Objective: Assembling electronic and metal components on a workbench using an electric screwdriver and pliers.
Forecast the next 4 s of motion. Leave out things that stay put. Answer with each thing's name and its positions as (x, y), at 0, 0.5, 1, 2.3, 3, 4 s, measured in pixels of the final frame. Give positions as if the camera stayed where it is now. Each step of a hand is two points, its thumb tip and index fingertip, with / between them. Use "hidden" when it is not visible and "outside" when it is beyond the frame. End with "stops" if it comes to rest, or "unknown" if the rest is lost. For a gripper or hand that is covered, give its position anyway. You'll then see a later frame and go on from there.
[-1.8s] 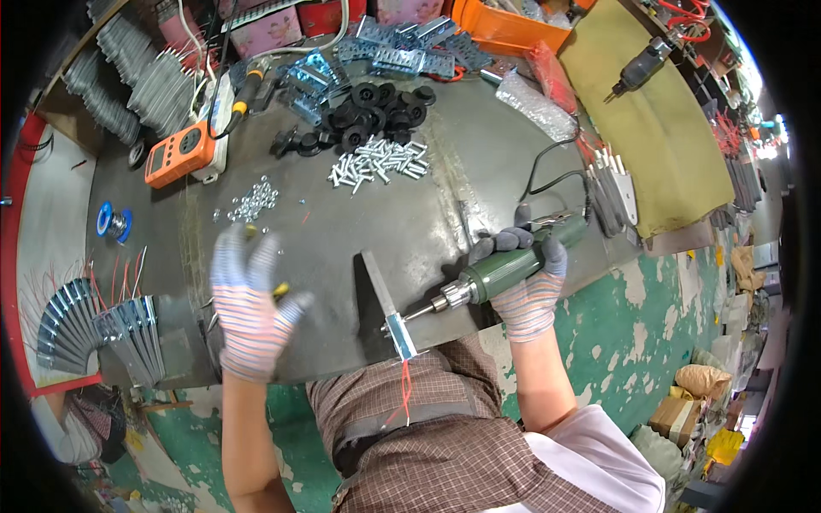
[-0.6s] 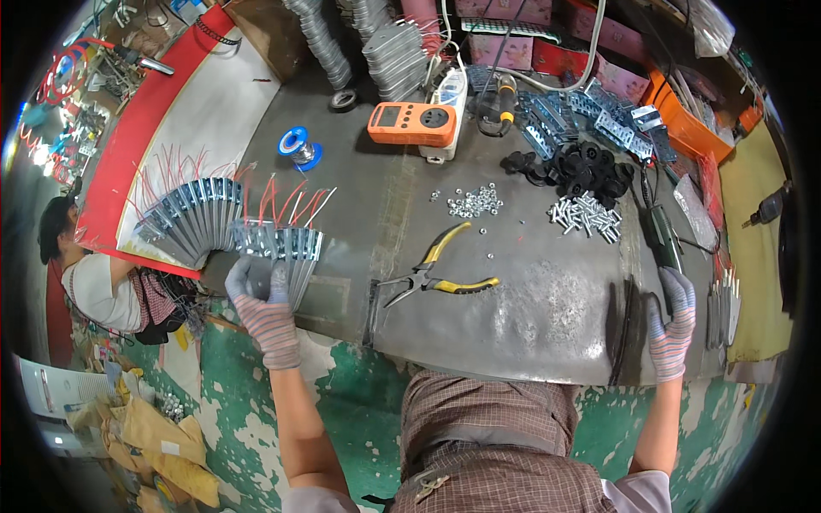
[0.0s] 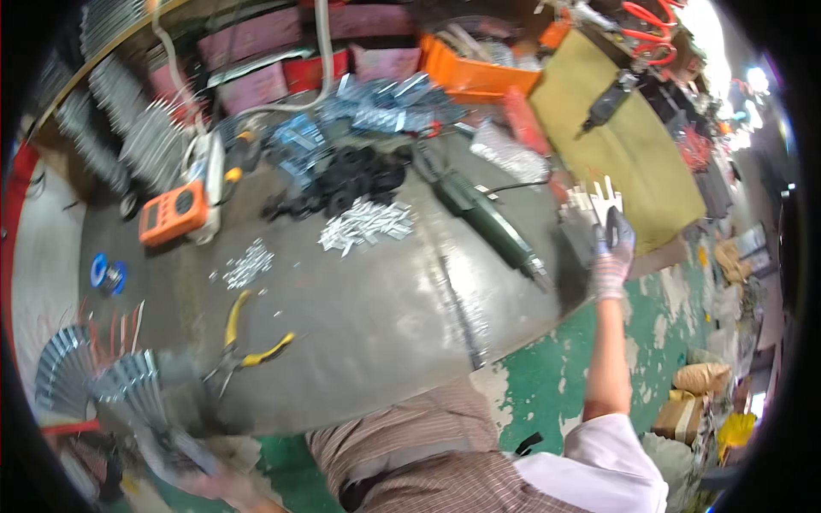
triangular heating plate with red wires: (603, 221) (321, 368) (320, 375) (390, 414) (363, 397) (326, 378)
perforated metal bracket: hidden hidden (374, 275) (368, 373) (344, 357) (316, 356)
left hand: (183, 428)/(150, 418) (293, 365)/(305, 334) (273, 367)/(297, 341) (376, 396)/(380, 366) (333, 371)/(355, 363) (326, 387)/(311, 360)
right hand: (599, 231)/(612, 213) (386, 198)/(385, 173) (395, 250)/(398, 248) (390, 368)/(389, 352) (378, 331)/(378, 315) (351, 360)/(358, 345)

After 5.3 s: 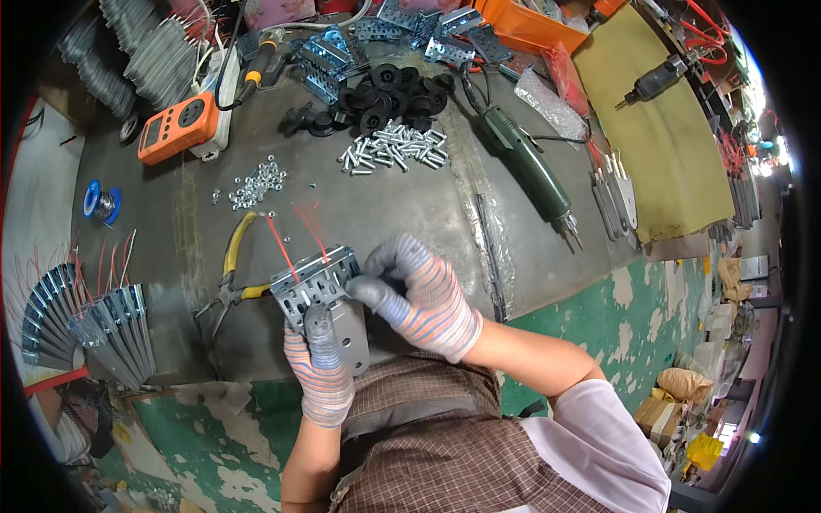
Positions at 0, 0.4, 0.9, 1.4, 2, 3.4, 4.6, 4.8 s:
green electric screwdriver: (527, 164) (527, 164) (527, 164) (527, 164) (527, 164) (527, 164) (534, 276) (522, 274)
triangular heating plate with red wires: (341, 327) (333, 323) (349, 318) (312, 341) (334, 323) (390, 308) (392, 321) (392, 326)
perforated metal bracket: (316, 282) (301, 274) (325, 265) (279, 292) (334, 291) (376, 278) (381, 281) (378, 288)
left hand: (318, 309)/(319, 287) (301, 299)/(323, 283) (318, 290)/(325, 273) (275, 321)/(281, 298) (343, 321)/(334, 291) (388, 320)/(373, 305) (386, 321)/(374, 311) (385, 322)/(371, 313)
right hand: (354, 293)/(373, 275) (389, 206)/(406, 192) (393, 232)/(396, 219) (368, 292)/(367, 267) (353, 343)/(349, 317) (404, 347)/(413, 287) (583, 243)/(545, 221) (565, 245)/(533, 227)

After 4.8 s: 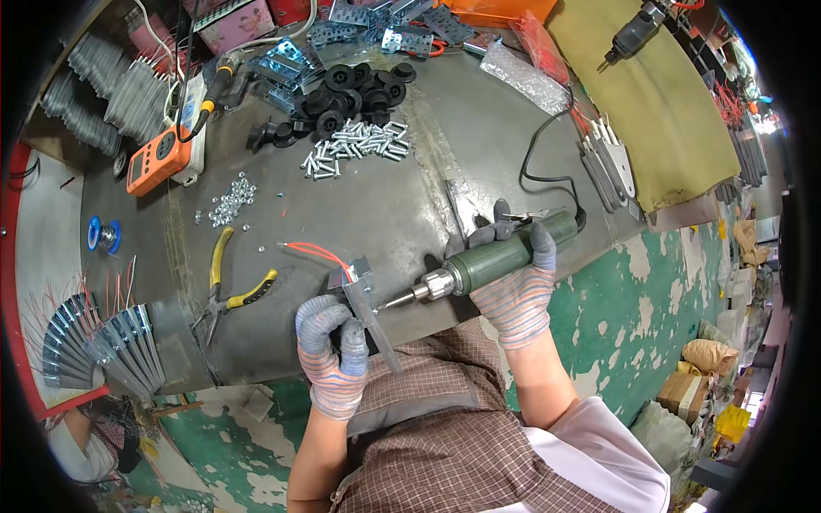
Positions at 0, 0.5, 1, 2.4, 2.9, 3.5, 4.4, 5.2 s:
yellow-handled pliers: (224, 294) (224, 294) (224, 294) (224, 294) (224, 294) (224, 294) (281, 337) (307, 370)
left hand: (359, 321)/(344, 314) (359, 321)/(345, 314) (363, 319)/(355, 305) (350, 322)/(349, 311) (353, 322)/(351, 311) (278, 275)/(237, 254) (322, 389)/(263, 295) (348, 415)/(278, 332)
right hand: (545, 224)/(508, 207) (534, 232)/(506, 208) (542, 232)/(512, 205) (543, 226)/(505, 198) (541, 229)/(510, 204) (540, 227)/(508, 198) (534, 225)/(504, 198) (554, 249)/(530, 186)

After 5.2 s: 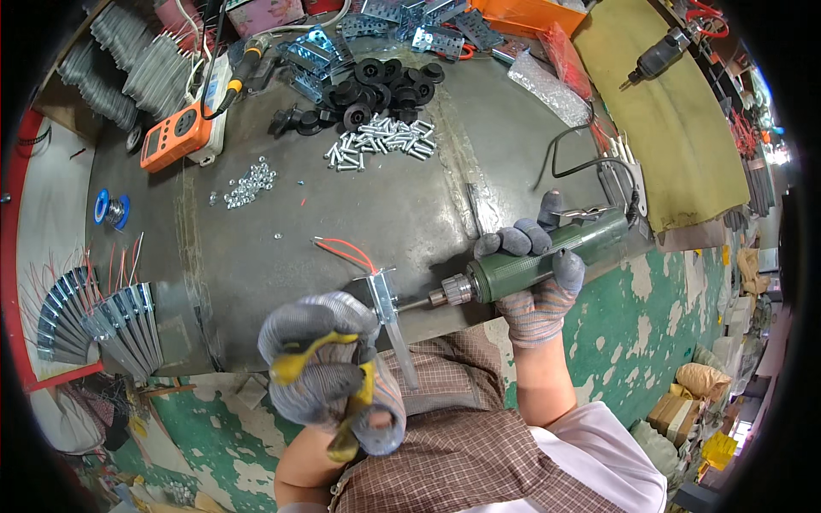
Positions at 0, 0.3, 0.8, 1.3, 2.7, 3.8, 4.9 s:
yellow-handled pliers: (327, 362) (216, 340) (238, 301) stops
triangular heating plate with red wires: (395, 336) (405, 334) (393, 333) (389, 332) (392, 275) (386, 272) (379, 273)
perforated metal bracket: (382, 294) (394, 290) (383, 296) (363, 296) (405, 321) (400, 318) (390, 320)
left hand: (366, 409)/(301, 321) (271, 345)/(222, 316) (408, 343)/(363, 307) (382, 336)/(357, 313) (261, 206)/(259, 187) (374, 304)/(378, 299) (285, 285)/(245, 261)
right hand: (573, 260)/(554, 197) (581, 252)/(554, 201) (586, 257)/(559, 203) (569, 251)/(547, 209) (565, 246)/(540, 215) (568, 242)/(534, 209) (560, 244)/(537, 207)

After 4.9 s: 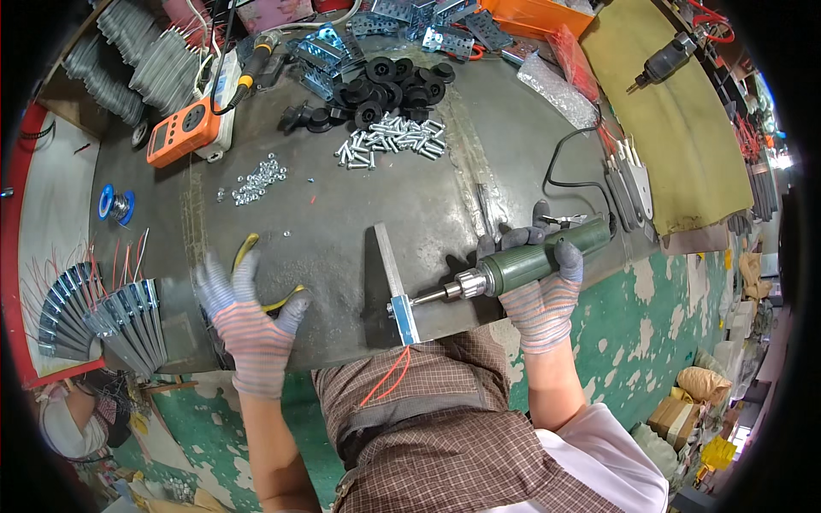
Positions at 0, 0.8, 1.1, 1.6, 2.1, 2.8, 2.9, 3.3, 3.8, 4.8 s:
green electric screwdriver: (526, 264) (524, 264) (522, 265) (535, 270) (528, 257) (536, 144) (512, 153) (546, 168) stops
yellow-handled pliers: (253, 290) (317, 329) (320, 320) (331, 311) (204, 297) (231, 287) stops
triangular heating plate with red wires: (391, 273) (391, 273) (391, 273) (391, 273) (391, 273) (370, 305) (360, 312) (118, 356) (118, 350) (102, 348)
perforated metal bracket: (404, 319) (404, 319) (404, 319) (404, 319) (404, 319) (397, 273) (388, 279) (102, 324) (107, 332) (88, 333)
triangular heating plate with white wires: hidden hidden hidden hidden hidden hidden hidden hidden (635, 179) (321, 318)
left hand: (292, 286)/(252, 261) (354, 384)/(320, 315) (352, 383)/(315, 285) (350, 377)/(336, 327) (256, 300)/(221, 286) (379, 324)/(368, 304) (386, 326)/(370, 299) (169, 353)/(135, 355) (155, 361)/(113, 352) (276, 310)/(291, 285)
right hand: (568, 246)/(544, 209) (565, 243)/(538, 205) (562, 246)/(544, 210) (565, 264)/(561, 216) (564, 234)/(545, 196) (537, 178)/(555, 133) (529, 183)/(539, 140) (573, 187)/(586, 149) (637, 192)/(644, 176) (333, 76)/(346, 58)

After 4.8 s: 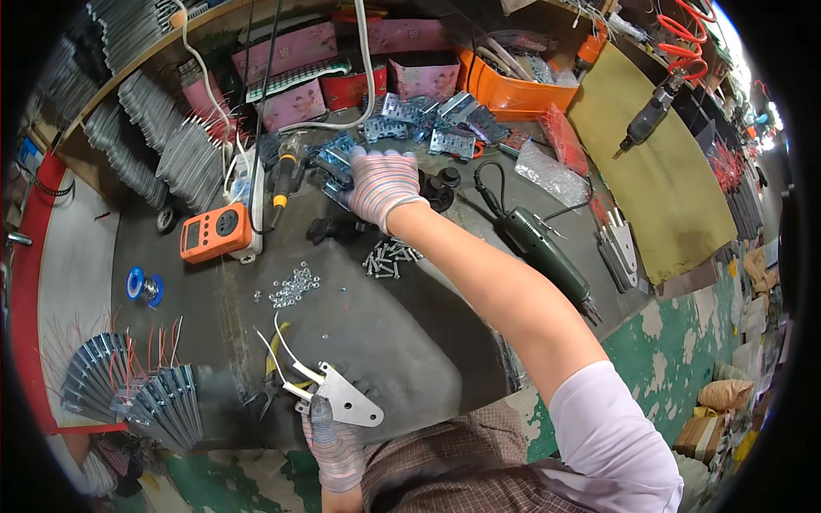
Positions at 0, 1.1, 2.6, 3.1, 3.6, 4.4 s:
triangular heating plate with white wires: (344, 398) (355, 357) (378, 403) (364, 393) (374, 394) (379, 396)
perforated metal bracket: (339, 164) (393, 431) (354, 371) (337, 368) (339, 375) (352, 380)
left hand: (319, 401)/(326, 377) (300, 371)/(325, 347) (347, 394)/(364, 377) (325, 392)/(348, 372) (334, 401)/(345, 376) (351, 405)/(355, 380)
right hand: (351, 185)/(361, 166) (419, 420)/(412, 403) (420, 321)/(423, 308) (403, 269)/(413, 256) (395, 387)/(394, 371) (384, 383)/(399, 374)

